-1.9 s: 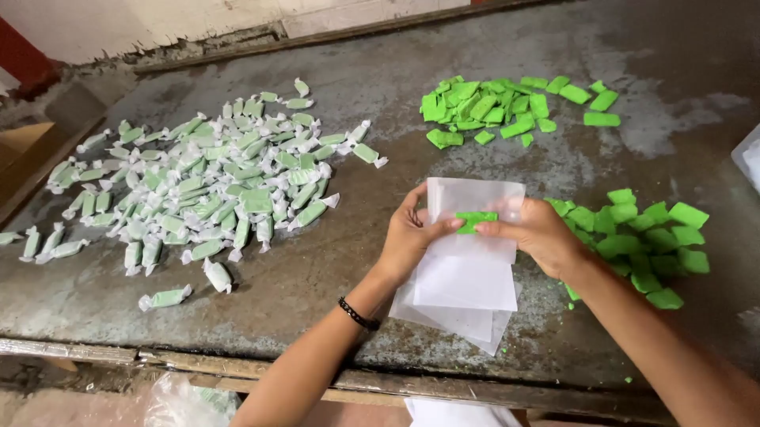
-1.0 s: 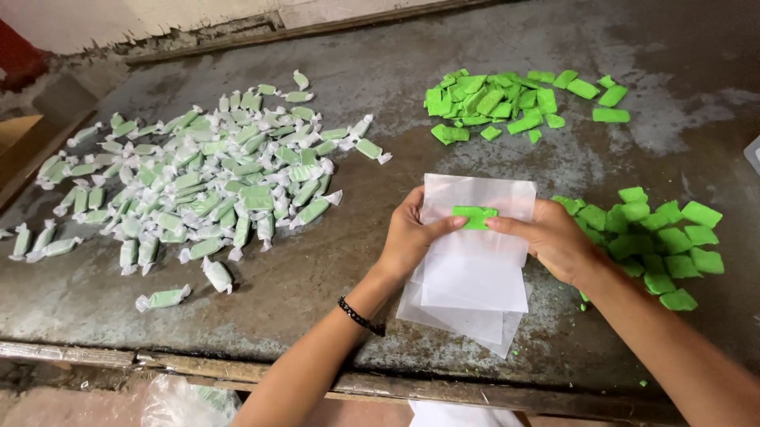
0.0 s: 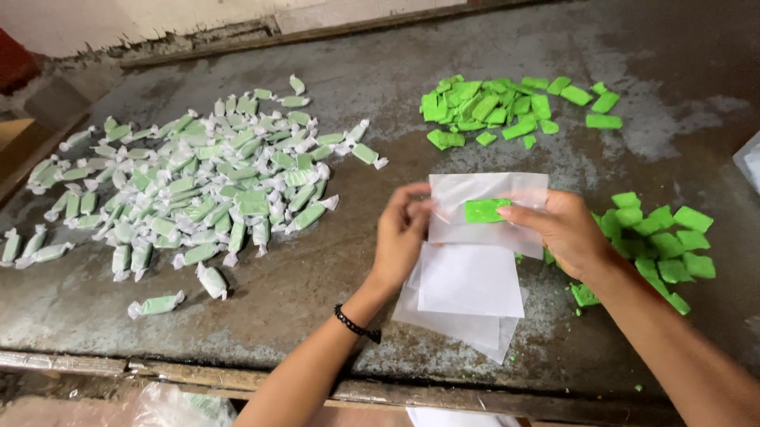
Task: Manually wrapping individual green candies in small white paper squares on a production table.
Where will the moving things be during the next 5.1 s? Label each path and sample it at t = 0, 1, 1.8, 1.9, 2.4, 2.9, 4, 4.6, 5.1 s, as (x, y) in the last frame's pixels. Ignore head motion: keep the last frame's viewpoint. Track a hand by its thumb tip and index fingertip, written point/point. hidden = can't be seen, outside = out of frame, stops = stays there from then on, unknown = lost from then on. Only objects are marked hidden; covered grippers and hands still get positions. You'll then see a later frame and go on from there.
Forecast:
green candy piece: (487, 210) (479, 229) (487, 225) (497, 232) (268, 79) hidden hidden hidden hidden
white paper wrapper: (487, 213) (477, 230) (485, 226) (496, 234) (268, 79) hidden hidden hidden hidden
green candy piece: (454, 140) (454, 140) (454, 140) (454, 140) (454, 140) (454, 140) (489, 163) (476, 227) (471, 227)
white paper wrapper: hidden hidden hidden hidden (462, 237) (476, 216) (510, 203) (475, 223) (471, 225)
left hand: (428, 209)/(433, 188) (481, 253)/(472, 214) (469, 235)/(464, 248) (485, 254)/(469, 253) (423, 197)/(416, 179) (442, 213)/(433, 229) (474, 178)/(473, 148) (465, 238)/(446, 201) (454, 224)/(442, 208)
right hand: (504, 210)/(503, 199) (501, 221)/(495, 209) (512, 208)/(523, 204) (515, 206)/(525, 198) (494, 230)/(500, 212) (486, 217)/(489, 219) (537, 176)/(522, 176) (485, 228)/(490, 202) (484, 228)/(489, 220)

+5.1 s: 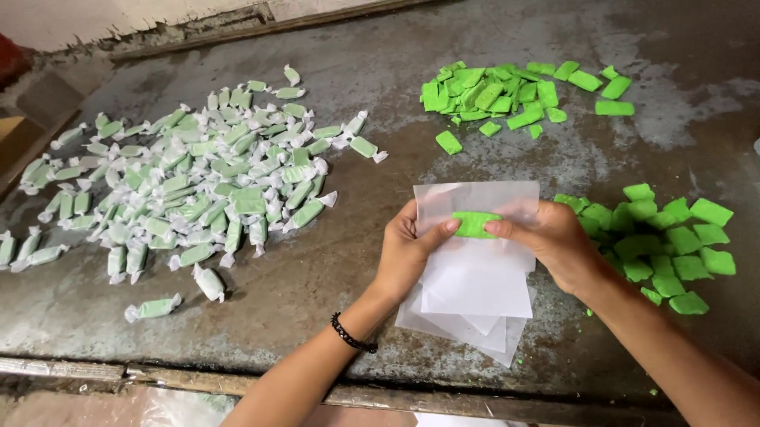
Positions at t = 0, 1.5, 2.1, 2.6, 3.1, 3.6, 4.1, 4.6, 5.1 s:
green candy piece: (476, 224) (479, 243) (486, 222) (494, 244) hidden hidden hidden hidden hidden
white paper wrapper: (476, 222) (479, 240) (486, 222) (494, 244) hidden hidden hidden hidden hidden
green candy piece: (449, 142) (449, 142) (449, 142) (449, 142) (449, 142) (449, 142) (449, 142) (454, 141) (520, 190)
white paper wrapper: hidden hidden hidden hidden (469, 248) (468, 233) (485, 221) (571, 150) (509, 183)
left hand: (459, 222)/(446, 205) (468, 242)/(471, 232) (470, 245)/(469, 221) (488, 271)/(477, 270) (444, 241)/(437, 228) (419, 212)/(412, 181) (446, 199)/(459, 191) (461, 150)/(447, 132) (500, 180)/(498, 173)
right hand: (491, 225)/(496, 216) (491, 236)/(486, 226) (511, 204)/(514, 205) (502, 219)/(507, 219) (492, 248)/(495, 249) (490, 247)/(488, 206) (495, 225)/(497, 207) (583, 148)/(585, 140) (522, 189)/(517, 181)

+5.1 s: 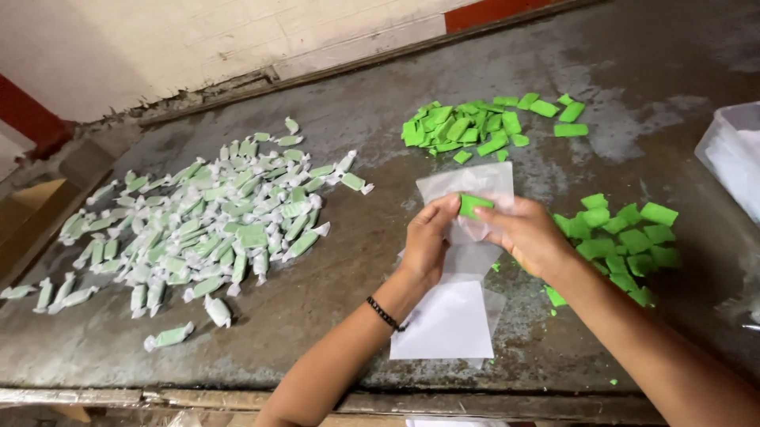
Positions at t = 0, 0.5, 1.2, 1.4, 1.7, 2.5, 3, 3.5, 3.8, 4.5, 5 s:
green candy piece: (475, 206) (457, 218) (437, 220) (446, 231) (457, 221) (460, 222) (475, 242) hidden hidden hidden hidden
white paper wrapper: (468, 202) (460, 220) (440, 209) (451, 220) (457, 215) (457, 224) (475, 242) hidden hidden hidden hidden
white paper wrapper: (468, 259) (468, 259) (468, 259) (468, 259) (468, 259) (468, 259) (468, 259) (449, 245) (467, 218) (628, 107) (630, 118)
left hand: (460, 199)/(460, 194) (442, 222)/(413, 182) (429, 213)/(416, 213) (441, 222)/(428, 218) (416, 209)/(386, 180) (445, 241)/(442, 218) (471, 258)/(451, 257) (422, 241)/(412, 236) (429, 218)/(429, 224) (492, 153)/(487, 160) (483, 165)/(481, 141)
right hand: (475, 205)/(474, 199) (468, 216)/(472, 212) (491, 213)/(485, 202) (454, 237)/(463, 189) (468, 218)/(484, 171) (483, 213)/(479, 212) (491, 228)/(496, 219) (481, 249)/(483, 244) (468, 214)/(473, 207) (630, 131)/(624, 121) (631, 135)/(630, 148)

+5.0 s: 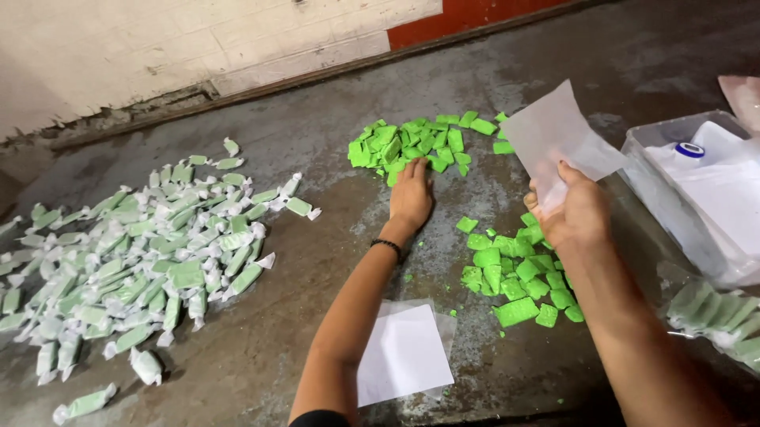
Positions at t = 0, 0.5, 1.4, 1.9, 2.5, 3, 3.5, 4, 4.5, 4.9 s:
green candy piece: hidden hidden (381, 293) (379, 293) (379, 294) (380, 289) (383, 285) (366, 294) (382, 305) (393, 308)
white paper wrapper: (558, 142) (556, 146) (314, 304) (307, 283) (324, 282) (328, 281) (323, 281) (298, 279) (317, 282) (338, 297)
left hand: (430, 184)/(427, 161) (432, 174)/(427, 170) (371, 305)/(367, 286) (358, 301)/(358, 275) (362, 288)/(360, 283) (359, 287)/(358, 285) (361, 307)/(355, 262) (356, 292)/(328, 265) (366, 299)/(345, 256) (387, 343)/(378, 307)
right hand: (560, 157)/(561, 168) (557, 157)/(551, 158) (396, 294)/(395, 284) (402, 299)/(394, 279) (385, 288)/(389, 289) (393, 293)/(401, 293) (392, 286)/(395, 281) (380, 327)/(392, 239) (385, 302)/(395, 241) (410, 293)/(398, 282)

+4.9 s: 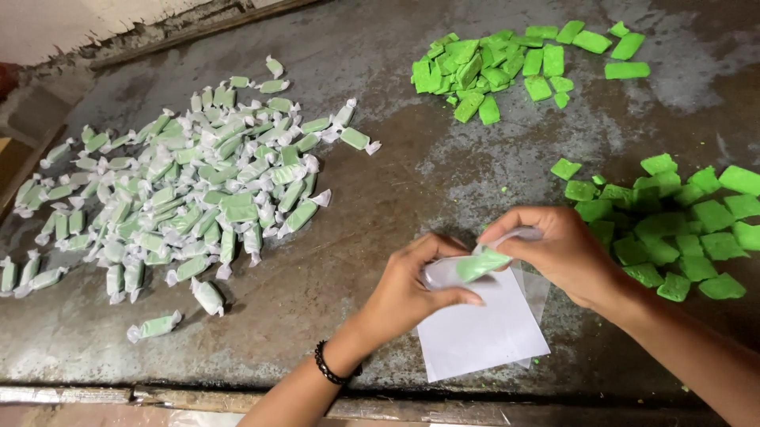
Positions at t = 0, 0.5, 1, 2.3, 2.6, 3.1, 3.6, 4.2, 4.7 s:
green candy piece: (482, 263) (473, 243) (481, 258) hidden hidden hidden hidden hidden hidden
white paper wrapper: (477, 262) (471, 246) (481, 258) hidden hidden hidden hidden hidden hidden
green candy piece: (468, 107) (468, 107) (468, 107) (468, 107) (480, 110) (482, 225) (472, 222) (462, 229) (467, 233)
white paper wrapper: hidden hidden hidden (613, 116) (615, 94) (476, 216) (474, 227) (465, 225) (471, 233)
left hand: (480, 305)/(468, 262) (462, 266)/(458, 239) (464, 281)/(456, 276) (459, 126)/(449, 103) (461, 109)/(466, 112) (463, 220)/(459, 216) (459, 240)/(415, 175) (442, 222)/(428, 210) (449, 232)/(430, 198)
right hand: (499, 246)/(484, 232) (497, 229)/(489, 224) (496, 240)/(506, 235) (656, 111)/(683, 98) (659, 93)/(665, 83) (498, 207)/(482, 190) (487, 230)/(490, 208) (486, 237)/(492, 236) (487, 229)/(488, 232)

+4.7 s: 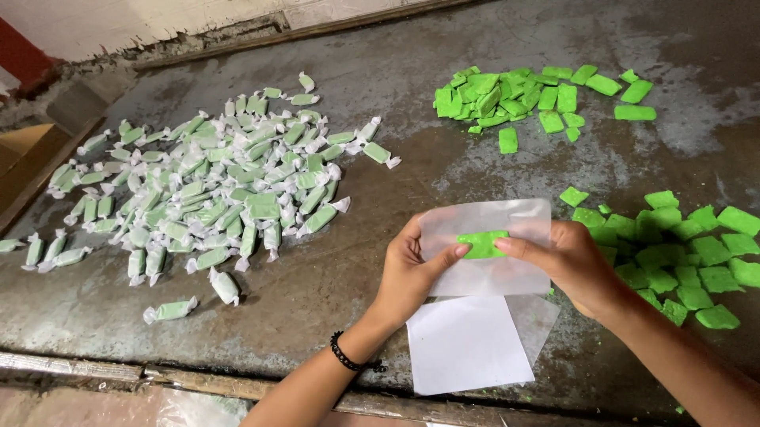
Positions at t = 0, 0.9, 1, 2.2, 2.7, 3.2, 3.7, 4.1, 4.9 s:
green candy piece: (482, 244) (472, 256) (479, 262) (505, 274) hidden hidden hidden hidden hidden
white paper wrapper: (484, 247) (477, 248) (482, 250) (504, 274) hidden hidden hidden hidden hidden
green candy piece: (508, 140) (508, 140) (508, 140) (508, 140) (508, 140) (572, 189) (533, 201) (497, 255) (491, 254)
white paper wrapper: hidden hidden hidden hidden hidden hidden hidden (461, 262) (450, 237)
stack of white paper squares: (469, 343) (469, 343) (469, 343) (469, 343) (469, 343) (469, 343) (464, 303) (467, 271) (493, 301)
left hand: (464, 243)/(448, 210) (467, 247)/(440, 220) (479, 250)/(454, 203) (504, 306)/(478, 294) (512, 170)/(506, 139) (581, 206)/(593, 153) (449, 274)/(436, 265) (431, 234)/(446, 222) (428, 224)/(431, 215)
right hand: (499, 244)/(500, 248) (494, 270)/(500, 193) (492, 262)/(490, 209) (513, 249)/(523, 251) (606, 170)/(605, 175) (580, 169)/(569, 173) (545, 212)/(541, 191) (511, 255)/(505, 251) (498, 254)/(499, 239)

